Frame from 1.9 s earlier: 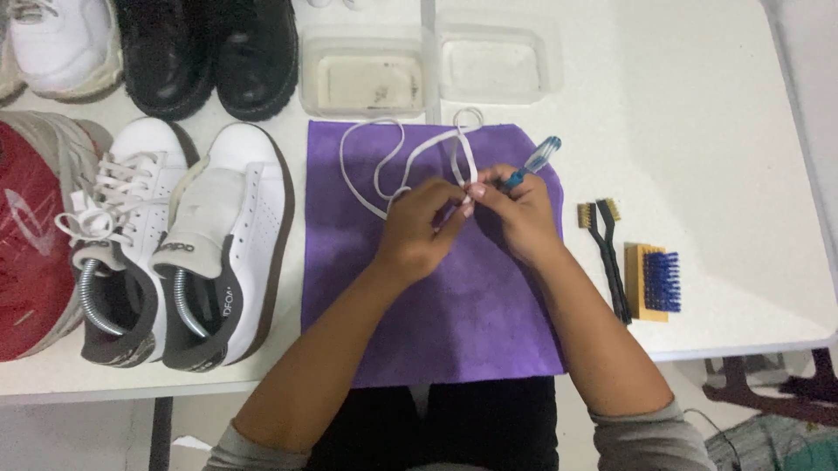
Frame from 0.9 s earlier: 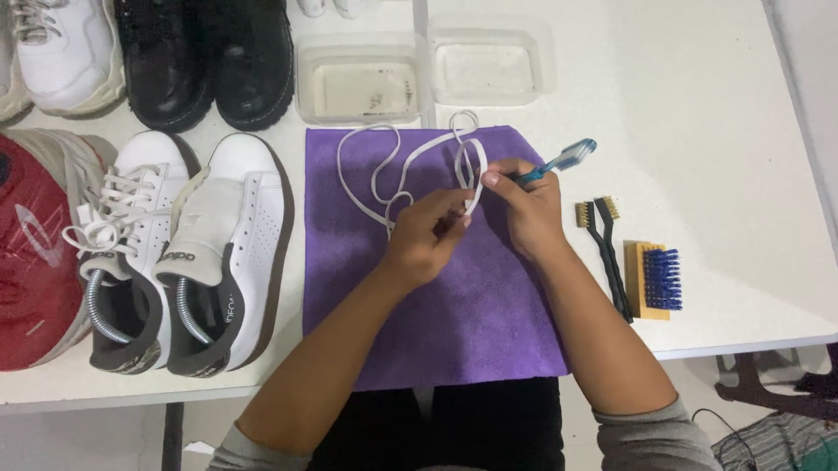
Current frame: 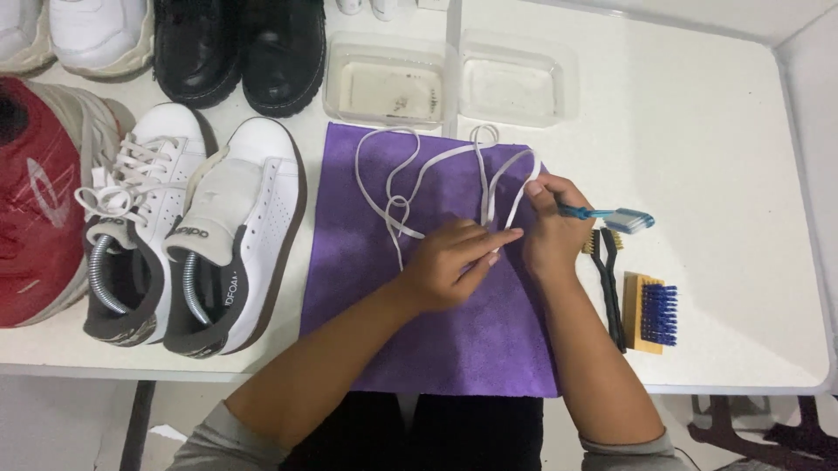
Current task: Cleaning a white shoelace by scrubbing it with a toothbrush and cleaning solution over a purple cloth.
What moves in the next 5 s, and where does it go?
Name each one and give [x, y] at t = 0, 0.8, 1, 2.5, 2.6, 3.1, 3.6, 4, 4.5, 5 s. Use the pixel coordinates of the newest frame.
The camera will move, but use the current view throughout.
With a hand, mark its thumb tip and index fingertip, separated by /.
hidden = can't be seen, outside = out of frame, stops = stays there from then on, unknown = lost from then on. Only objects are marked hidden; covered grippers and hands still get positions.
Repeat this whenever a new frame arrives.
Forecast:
blue toothbrush: [592, 213] [580, 212] [575, 211] [511, 186] [498, 195] [513, 188] [506, 196] [496, 197] [524, 183] [497, 193]
left hand: [495, 253]/[519, 233] [480, 230]/[488, 181] [482, 228]/[494, 181] [451, 217]/[464, 171] [453, 218]/[469, 175] [451, 216]/[466, 172] [453, 215]/[466, 169] [451, 216]/[467, 167] [447, 216]/[460, 165] [449, 216]/[473, 161]
right hand: [527, 183]/[531, 180] [518, 183]/[518, 180] [512, 180]/[511, 178] [510, 186]/[529, 184] [496, 197]/[522, 191] [508, 190]/[538, 184] [501, 197]/[527, 189] [490, 196]/[521, 189] [523, 185]/[550, 182] [492, 196]/[521, 187]

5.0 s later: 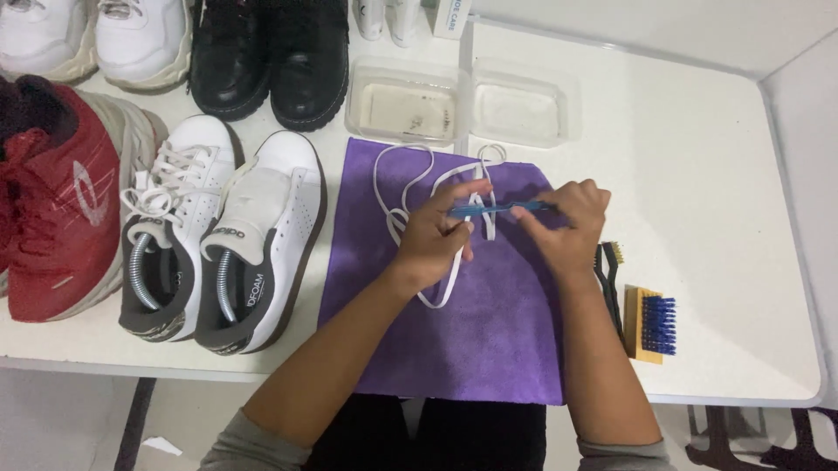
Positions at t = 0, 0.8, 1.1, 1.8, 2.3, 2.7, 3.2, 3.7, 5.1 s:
blue toothbrush: [508, 207] [517, 201] [506, 209] [502, 210] [520, 197] [525, 196] [516, 200] [517, 199] [508, 203]
right hand: [504, 209]/[531, 201] [515, 202]/[541, 197] [510, 206]/[537, 201] [500, 210]/[526, 203] [522, 196]/[547, 194] [525, 197]/[550, 195] [514, 200]/[537, 197] [516, 198]/[541, 197] [508, 203]/[534, 200]

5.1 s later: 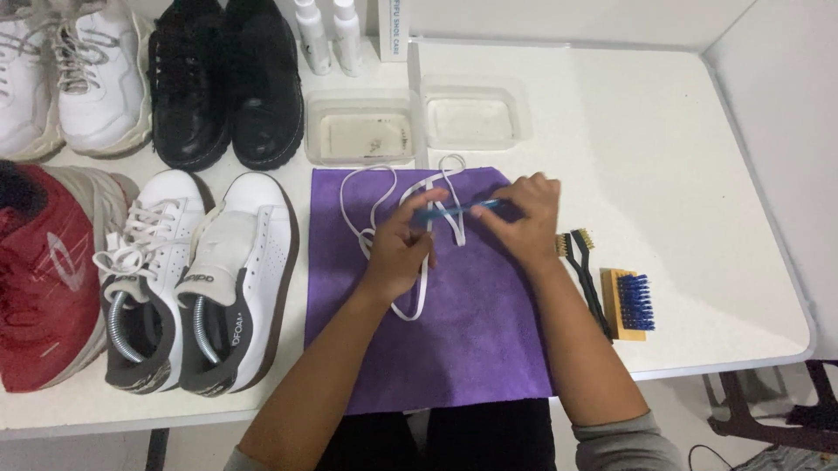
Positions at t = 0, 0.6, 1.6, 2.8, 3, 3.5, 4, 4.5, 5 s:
blue toothbrush: [469, 208] [429, 141] [420, 139] [456, 156] [466, 160] [463, 158] [470, 164] [484, 192] [473, 203]
right hand: [468, 207]/[492, 201] [444, 144]/[458, 142] [437, 139]/[450, 139] [474, 159]/[487, 162] [485, 162]/[499, 167] [481, 162]/[495, 166] [488, 172]/[499, 174] [492, 196]/[509, 195] [477, 202]/[499, 195]

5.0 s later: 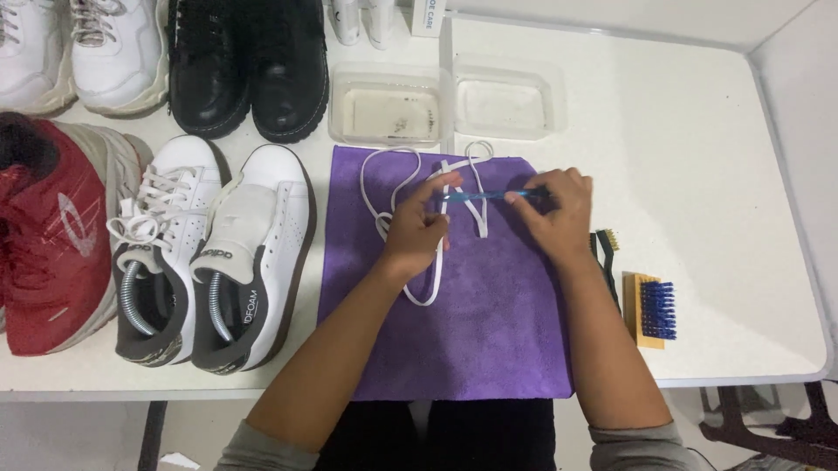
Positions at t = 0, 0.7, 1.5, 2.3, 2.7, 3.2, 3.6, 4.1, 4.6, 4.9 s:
blue toothbrush: [499, 195] [502, 195] [511, 198] [485, 208] [485, 207] [499, 199] [487, 206] [491, 201] [505, 202] [498, 204]
right hand: [503, 194]/[527, 189] [506, 195]/[530, 189] [516, 197]/[533, 191] [493, 206]/[512, 200] [494, 206]/[514, 198] [505, 200]/[522, 194] [497, 205]/[514, 198] [501, 201]/[521, 194] stops

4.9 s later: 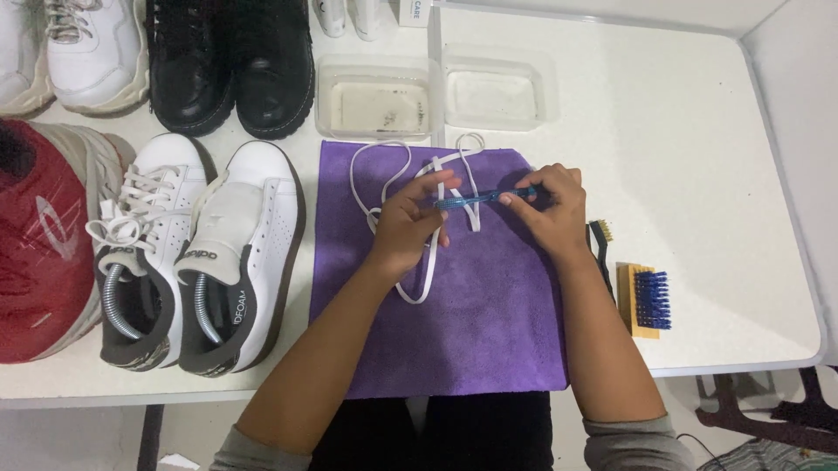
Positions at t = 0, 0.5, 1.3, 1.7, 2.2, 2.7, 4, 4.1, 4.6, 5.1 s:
blue toothbrush: [490, 196] [484, 195] [478, 198] [486, 195] [501, 188] [479, 202] [482, 201] [478, 201] [506, 181] [501, 187]
left hand: [443, 216]/[451, 174] [440, 217]/[453, 176] [444, 217]/[459, 170] [446, 220]/[463, 174] [449, 222]/[469, 176] [446, 222]/[463, 174] [443, 220]/[463, 172] [442, 219]/[458, 170] [436, 211]/[450, 163] [438, 216]/[448, 162]
right hand: [498, 194]/[518, 187] [498, 192]/[517, 187] [484, 195]/[506, 189] [498, 194]/[519, 184] [507, 188]/[529, 181] [486, 200]/[508, 192] [488, 200]/[504, 193] [485, 200]/[502, 193] [514, 182]/[532, 179] [503, 187]/[523, 181]

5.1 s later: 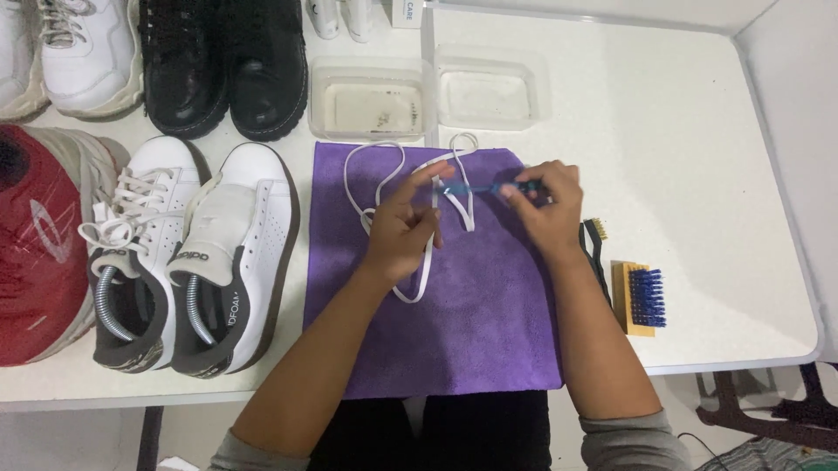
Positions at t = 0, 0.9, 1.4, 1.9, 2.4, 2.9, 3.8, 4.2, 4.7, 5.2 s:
blue toothbrush: [495, 187] [526, 206] [532, 208] [551, 195] [542, 202] [524, 217] [556, 163] [496, 184] [483, 205] [525, 180]
left hand: [432, 216]/[441, 162] [458, 230]/[462, 162] [467, 224]/[469, 235] [469, 236]/[470, 248] [476, 231]/[470, 213] [472, 220]/[477, 239] [460, 214]/[472, 221] [462, 226]/[469, 199] [466, 232]/[465, 185] [461, 218]/[466, 181]
right hand: [497, 187]/[517, 181] [456, 221]/[457, 218] [469, 203]/[470, 201] [488, 192]/[491, 195] [473, 199]/[481, 202] [467, 206]/[470, 206] [508, 180]/[510, 175] [480, 199]/[482, 185] [470, 214]/[478, 180] [494, 187]/[512, 176]

